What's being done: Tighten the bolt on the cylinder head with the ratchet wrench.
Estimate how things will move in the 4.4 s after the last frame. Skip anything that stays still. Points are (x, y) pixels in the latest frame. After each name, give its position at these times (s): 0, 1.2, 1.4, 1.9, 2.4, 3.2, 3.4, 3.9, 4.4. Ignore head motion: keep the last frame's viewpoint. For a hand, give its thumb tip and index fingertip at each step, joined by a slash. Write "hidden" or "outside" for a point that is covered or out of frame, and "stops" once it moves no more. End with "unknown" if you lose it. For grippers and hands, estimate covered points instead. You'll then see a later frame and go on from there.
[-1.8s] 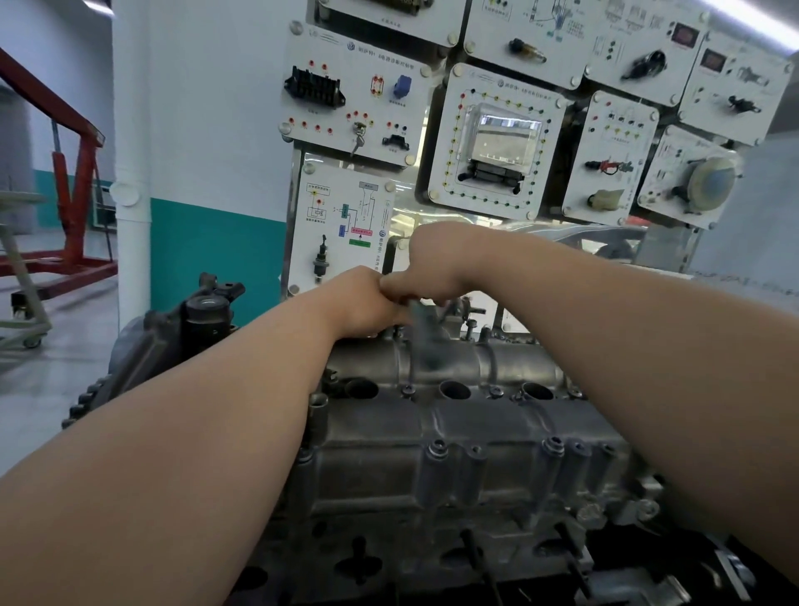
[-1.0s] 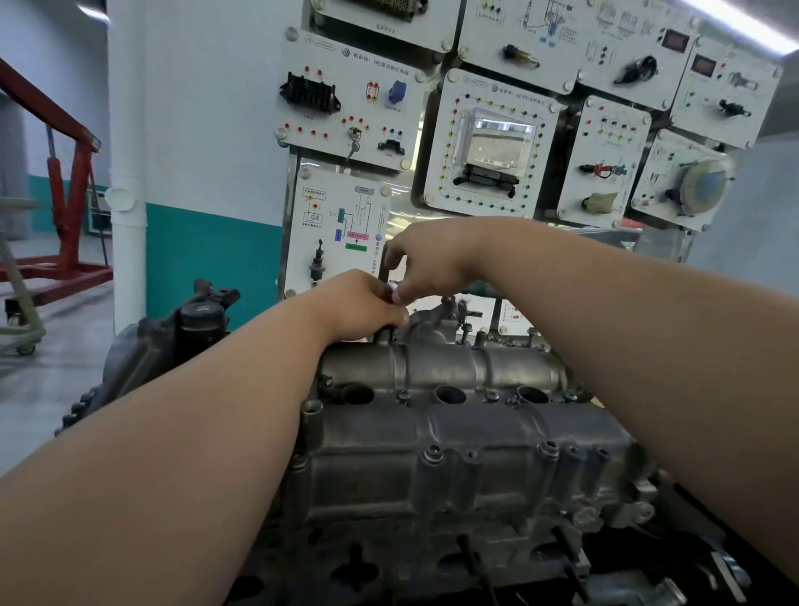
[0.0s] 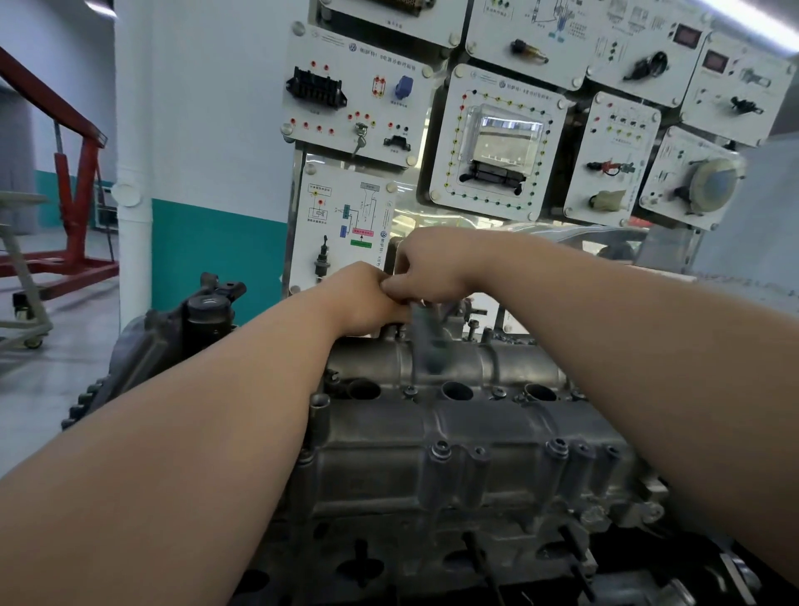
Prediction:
green-handled ratchet wrench: (423, 321) (427, 318) (476, 284) (484, 292) (482, 305) (407, 288) (432, 332) (439, 354) (481, 300)
left hand: (408, 310)/(393, 319) (406, 304)/(390, 313) (412, 307)/(393, 316) (417, 308)/(403, 313) (421, 309)/(413, 316) (414, 313)/(402, 321) stops
right hand: (384, 284)/(413, 295) (382, 279)/(419, 287) (385, 288)/(400, 289) (390, 289)/(404, 288) (414, 304)/(430, 295) (416, 303)/(426, 291) (390, 300)/(429, 305) (396, 307)/(445, 311) (400, 302)/(433, 292)

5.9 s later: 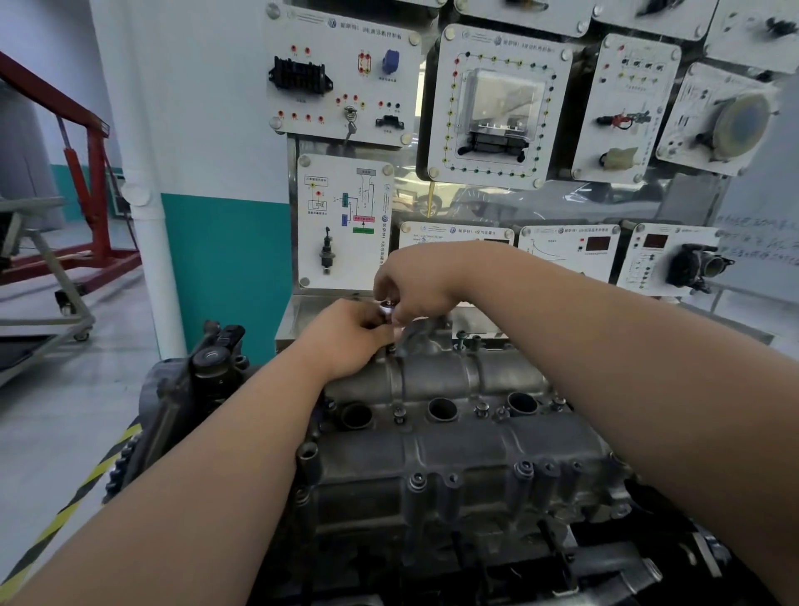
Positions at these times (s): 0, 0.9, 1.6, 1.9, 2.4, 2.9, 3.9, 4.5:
green-handled ratchet wrench: (387, 310) (465, 311) (436, 364) (461, 306) (467, 320) (388, 312) (389, 311) (428, 360)
right hand: (389, 321)/(378, 302) (385, 321)/(384, 304) (374, 322)/(401, 323) (386, 321)/(393, 307) (382, 322)/(398, 312) (386, 322)/(392, 312) (385, 319)/(388, 307) (369, 316)/(397, 320)

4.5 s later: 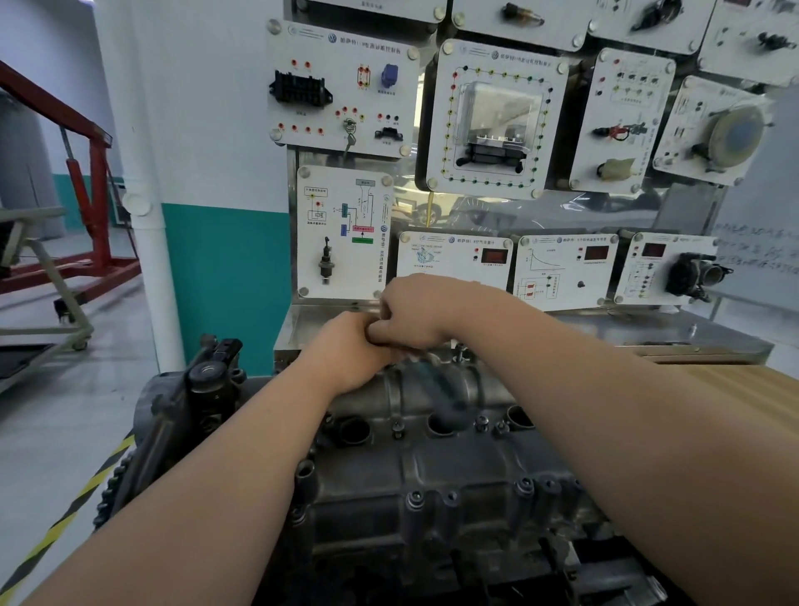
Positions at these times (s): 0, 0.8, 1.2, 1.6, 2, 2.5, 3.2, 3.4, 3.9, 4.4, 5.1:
green-handled ratchet wrench: (427, 374) (449, 359) (389, 326) (453, 357) (388, 325) (450, 369) (386, 325) stops
left hand: (394, 348)/(389, 350) (398, 347)/(383, 359) (403, 343)/(395, 351) (400, 350)/(388, 359) (404, 343)/(389, 360) (396, 350)/(387, 358) (402, 350)/(394, 352) (403, 350)/(394, 352) (401, 351)/(390, 355) (394, 345)/(380, 359) (388, 341)/(373, 357)
right hand: (368, 329)/(396, 334) (374, 319)/(402, 317) (392, 332)/(398, 329) (376, 319)/(407, 322) (387, 334)/(412, 333) (381, 316)/(387, 314) (386, 325)/(411, 318) (385, 325)/(405, 315) (381, 323)/(410, 319) (380, 326)/(418, 335) (377, 319)/(409, 325)

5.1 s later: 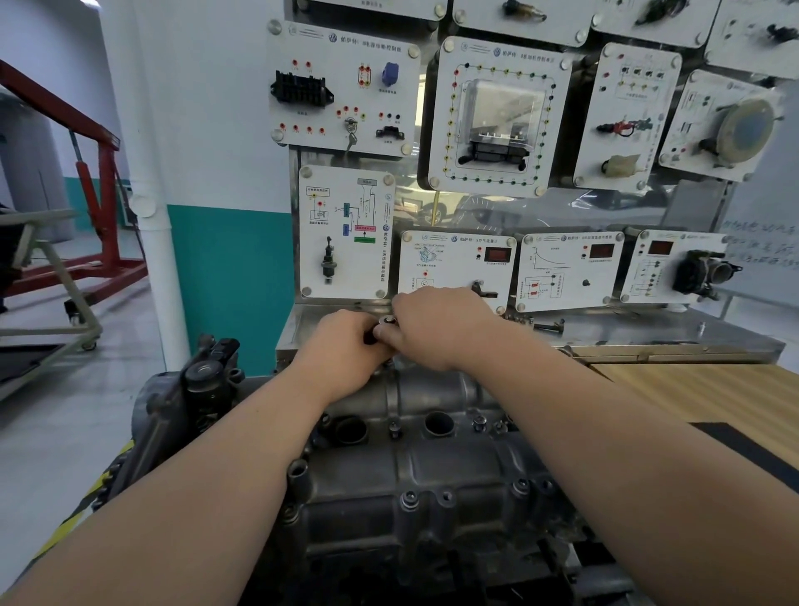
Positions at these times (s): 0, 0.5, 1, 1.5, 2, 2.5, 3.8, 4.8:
green-handled ratchet wrench: (387, 321) (427, 319) (466, 330) (463, 337) (463, 327) (457, 328) (468, 305) (458, 320)
left hand: (386, 340)/(370, 356) (407, 333)/(405, 326) (463, 323)/(449, 323) (463, 346)/(456, 332) (466, 336)/(458, 331) (463, 334)/(458, 333) (461, 333)/(460, 332) (468, 333)/(460, 329)
right hand: (374, 318)/(406, 324) (413, 291)/(452, 306) (458, 301)/(495, 321) (456, 304)/(500, 321) (456, 301)/(502, 319) (450, 307)/(499, 316) (454, 301)/(498, 311) (450, 305)/(494, 316)

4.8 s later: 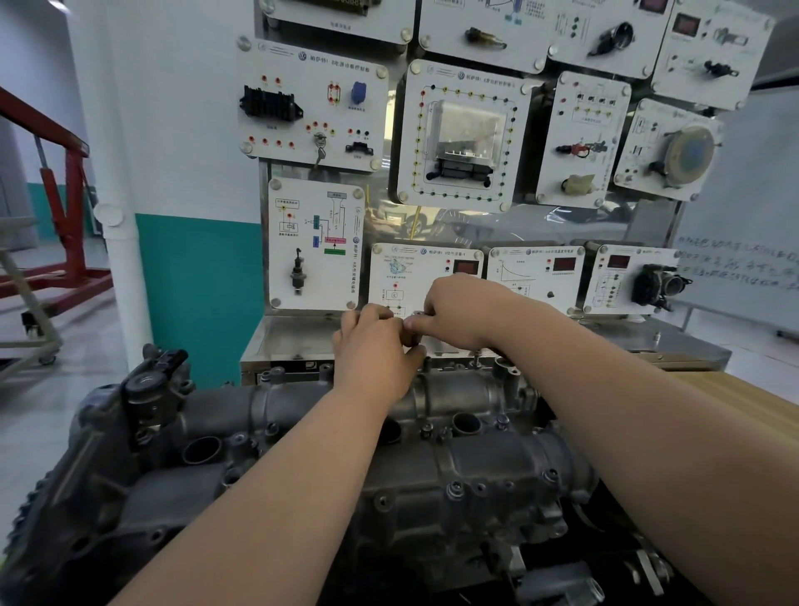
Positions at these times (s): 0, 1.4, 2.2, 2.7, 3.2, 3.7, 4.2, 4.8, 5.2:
green-handled ratchet wrench: (411, 330) (467, 335) (479, 326) (481, 328) (475, 322) (482, 338) (428, 368) (404, 368) (472, 356)
left hand: (421, 342)/(414, 339) (427, 335)/(413, 345) (422, 334)/(409, 348) (419, 336)/(409, 351) (415, 333)/(409, 349) (420, 335)/(415, 348) (411, 338)/(410, 347) (407, 336)/(406, 340) (420, 336)/(405, 361)
right hand: (402, 316)/(444, 327) (395, 323)/(436, 323) (399, 330)/(415, 316) (400, 333)/(404, 311) (403, 328)/(404, 309) (405, 332)/(410, 317) (389, 326)/(438, 343) (399, 312)/(436, 321) (414, 342)/(438, 341)

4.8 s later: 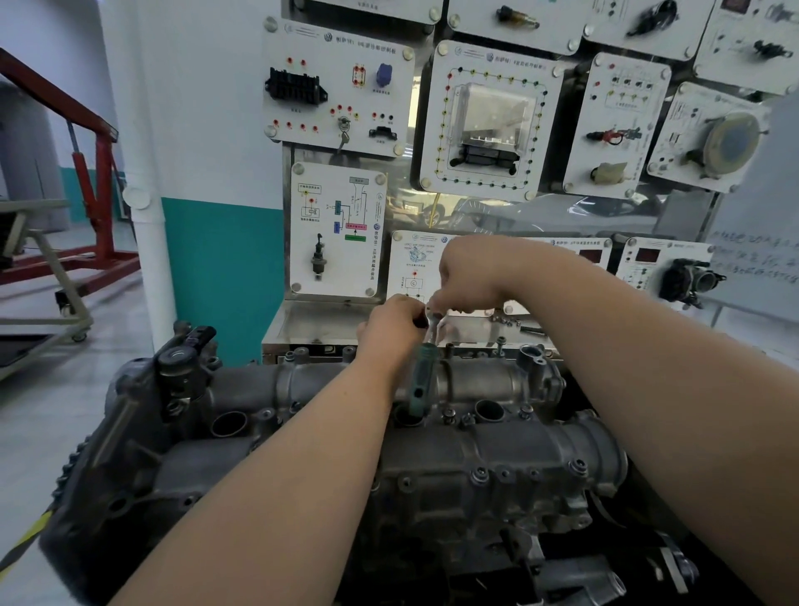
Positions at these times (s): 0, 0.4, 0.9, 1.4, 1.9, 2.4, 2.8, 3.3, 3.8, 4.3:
green-handled ratchet wrench: (426, 354) (497, 344) (431, 351) (422, 354) (427, 354) (426, 354) (430, 359) (414, 350) (409, 349) (455, 363)
left hand: (429, 322)/(428, 327) (443, 323)/(428, 346) (423, 328)/(426, 332) (427, 323)/(431, 330) (429, 328)/(429, 334) (436, 326)/(431, 333) (435, 326)/(428, 329) (443, 325)/(429, 329) (446, 327)/(427, 331) (439, 328)/(427, 334)
right hand: (423, 297)/(461, 307) (438, 328)/(462, 328) (419, 313)/(464, 330) (419, 316)/(453, 337) (417, 315)/(456, 334) (420, 315)/(443, 330) (421, 316)/(444, 335) (418, 311)/(443, 332) (417, 308)/(448, 331) (423, 315)/(450, 333)

